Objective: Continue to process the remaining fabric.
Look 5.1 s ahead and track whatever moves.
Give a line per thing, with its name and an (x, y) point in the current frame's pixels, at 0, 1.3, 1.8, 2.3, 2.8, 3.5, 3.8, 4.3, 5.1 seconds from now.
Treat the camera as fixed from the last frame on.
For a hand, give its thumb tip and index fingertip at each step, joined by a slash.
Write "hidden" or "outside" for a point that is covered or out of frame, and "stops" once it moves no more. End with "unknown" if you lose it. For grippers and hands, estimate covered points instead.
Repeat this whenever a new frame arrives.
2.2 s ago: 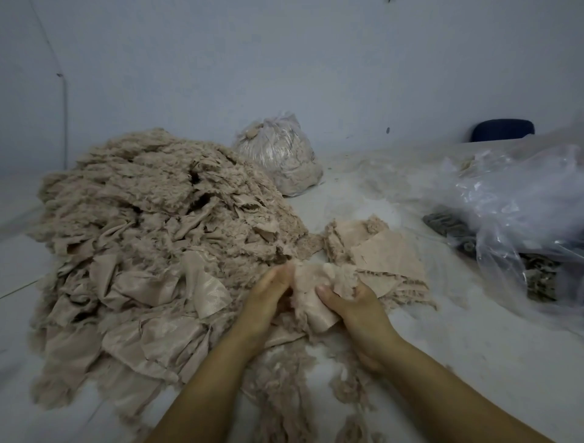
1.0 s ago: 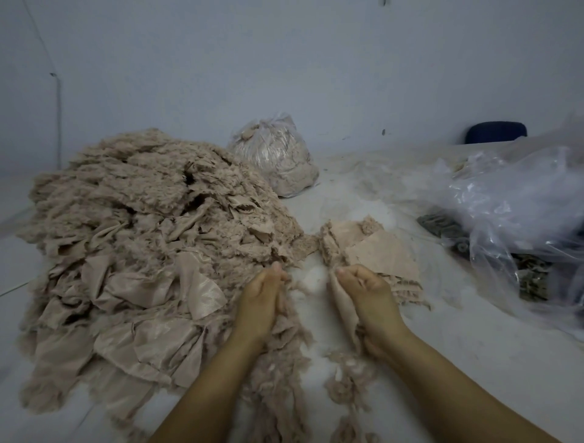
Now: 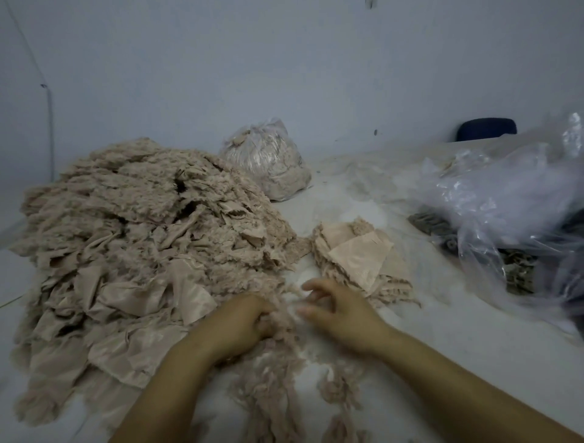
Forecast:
beige fabric piece: hidden (296, 314) (305, 319) (298, 321) (277, 311) (317, 313) (332, 293) (347, 261) (347, 261)
left hand: (279, 322)/(273, 333) (270, 292)/(268, 301) (273, 305)/(265, 291) (291, 302)/(296, 301) (277, 286)/(272, 286) (307, 321)/(307, 316) (276, 299)/(275, 314) (262, 298)/(271, 288) (270, 324)/(261, 319)
right hand: (290, 311)/(295, 295) (318, 282)/(319, 300) (321, 282)/(326, 299) (296, 306)/(304, 309) (322, 276)/(304, 306) (314, 281)/(312, 268) (346, 267)/(333, 259) (270, 355)/(260, 354) (279, 311)/(288, 323)

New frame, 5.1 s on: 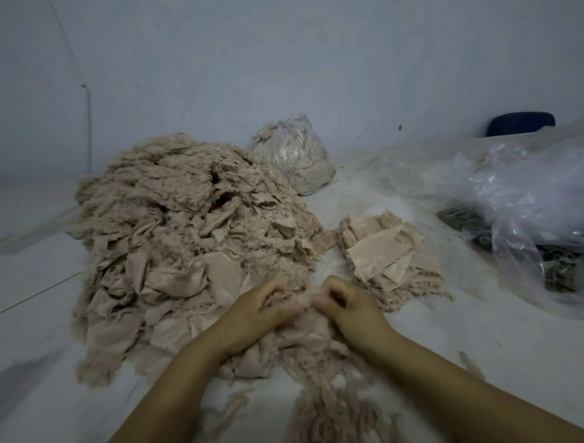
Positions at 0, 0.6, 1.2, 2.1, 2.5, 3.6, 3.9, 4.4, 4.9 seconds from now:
beige fabric piece: (306, 322) (335, 322) (287, 301) (355, 249) (368, 245) (368, 245) (368, 245) (368, 245) hidden
beige fabric piece: hidden hidden hidden (294, 322) (287, 317) (306, 311) (314, 319) (330, 291) (359, 251)
left hand: (303, 308)/(293, 304) (328, 286)/(326, 279) (269, 261)/(284, 274) (278, 256)/(289, 266) (279, 314)/(278, 289) (290, 271)/(289, 278) (277, 265)/(279, 273) (291, 278)/(294, 293) (302, 288)/(276, 295)
right hand: (310, 297)/(320, 308) (327, 287)/(324, 293) (330, 310)/(323, 302) (366, 210)/(380, 227) (286, 317)/(298, 312) (316, 290)/(318, 285) (309, 277)/(311, 278) (356, 240)/(347, 253) (373, 208)/(368, 223)

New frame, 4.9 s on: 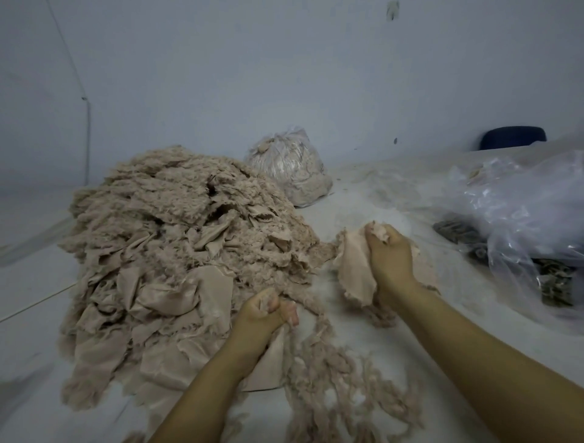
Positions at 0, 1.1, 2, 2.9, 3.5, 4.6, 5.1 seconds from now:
beige fabric piece: (356, 265) (371, 258) (371, 258) (371, 258) hidden hidden hidden
beige fabric piece: hidden (281, 320) (247, 300) (328, 303) (313, 265) (362, 254) (362, 254)
left hand: (298, 303)/(272, 310) (271, 282)/(273, 283) (236, 280)/(245, 275) (237, 280)/(247, 287) (279, 302)/(291, 299) (312, 333)/(300, 347) (322, 319)/(319, 322)
right hand: (369, 222)/(364, 236) (304, 303)/(314, 309) (326, 305)/(335, 333) (340, 274)/(337, 285) (333, 231)/(330, 237) (316, 312)/(320, 319) (319, 316)/(314, 314)

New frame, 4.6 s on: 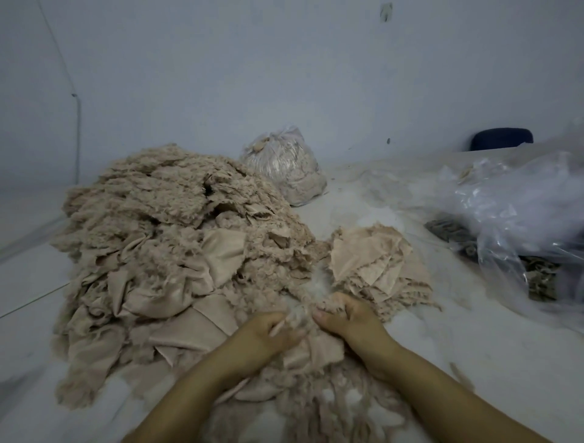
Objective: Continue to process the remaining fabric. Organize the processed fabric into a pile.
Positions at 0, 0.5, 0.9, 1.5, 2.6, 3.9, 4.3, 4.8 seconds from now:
beige fabric piece: (315, 345) (314, 348) (289, 310) (295, 345) (323, 344) (352, 254) stops
beige fabric piece: hidden hidden (302, 352) (299, 399) (301, 382) (295, 372) (295, 345) (283, 335)
left hand: (309, 329)/(297, 342) (318, 315)/(316, 318) (267, 287)/(276, 287) (297, 302)/(311, 311) (301, 305)/(296, 309) (306, 316)/(306, 316) (284, 290)/(292, 295) (288, 303)/(292, 310)
right hand: (312, 309)/(317, 315) (315, 312)/(311, 310) (328, 292)/(326, 304) (306, 301)/(304, 302) (294, 309)/(320, 326) (363, 221)/(378, 216) (300, 306)/(306, 316) (327, 300)/(333, 312)

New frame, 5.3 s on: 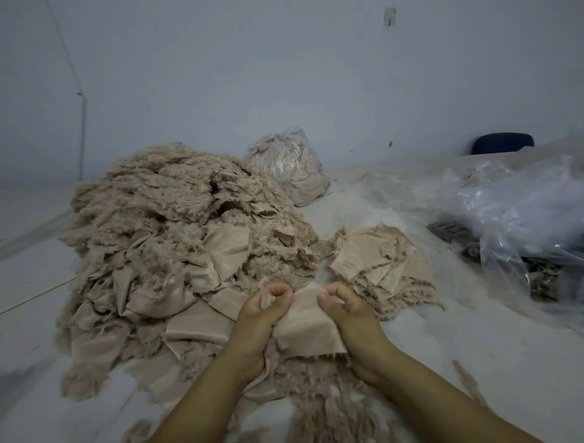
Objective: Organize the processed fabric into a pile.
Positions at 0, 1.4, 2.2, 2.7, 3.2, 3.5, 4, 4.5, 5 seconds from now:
beige fabric piece: (308, 324) (361, 250) (366, 250) (366, 250) (366, 250) (366, 250) (366, 250) (366, 250) hidden
beige fabric piece: hidden hidden (268, 336) (303, 317) (311, 315) (315, 315) (324, 290) (339, 293) (343, 256)
left hand: (292, 295)/(290, 292) (306, 300)/(304, 312) (275, 309)/(267, 321) (314, 290)/(301, 299) (276, 276)/(277, 293) (281, 279)/(285, 293) (317, 312)/(320, 307) (324, 318)/(319, 304) (290, 288)/(296, 304)
right hand: (315, 295)/(313, 302) (375, 218)/(384, 219) (310, 313)/(316, 327) (321, 287)/(320, 292) (319, 305)/(324, 314) (310, 301)/(309, 311) (326, 290)/(319, 287) (344, 263)/(343, 275) (367, 223)/(366, 233)

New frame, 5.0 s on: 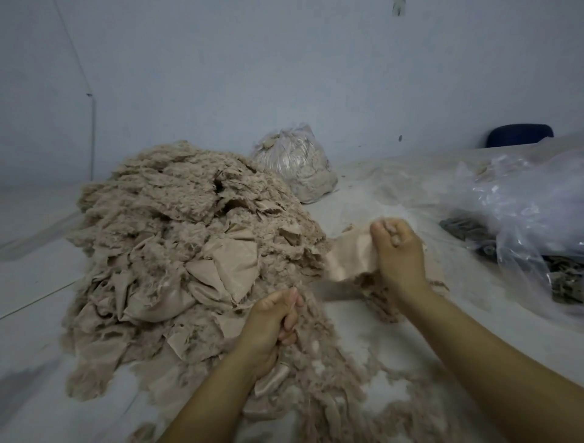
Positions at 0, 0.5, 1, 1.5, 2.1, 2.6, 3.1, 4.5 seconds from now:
beige fabric piece: (350, 256) (385, 241) (385, 241) (385, 241) (385, 241) (385, 241) (385, 241) hidden
beige fabric piece: hidden (273, 357) (287, 314) (314, 301) (296, 334) (312, 342) (292, 317) (379, 255)
left hand: (295, 288)/(302, 305) (290, 344)/(291, 335) (264, 278)/(263, 300) (321, 309)/(318, 300) (298, 292)/(313, 290) (317, 299)/(318, 316) (287, 282)/(301, 288) (292, 300)/(294, 307)
right hand: (375, 221)/(374, 232) (311, 303)/(313, 304) (316, 302)/(334, 318) (330, 299)/(338, 309) (327, 288)/(311, 288) (321, 288)/(323, 306) (337, 285)/(328, 317) (305, 301)/(309, 297)

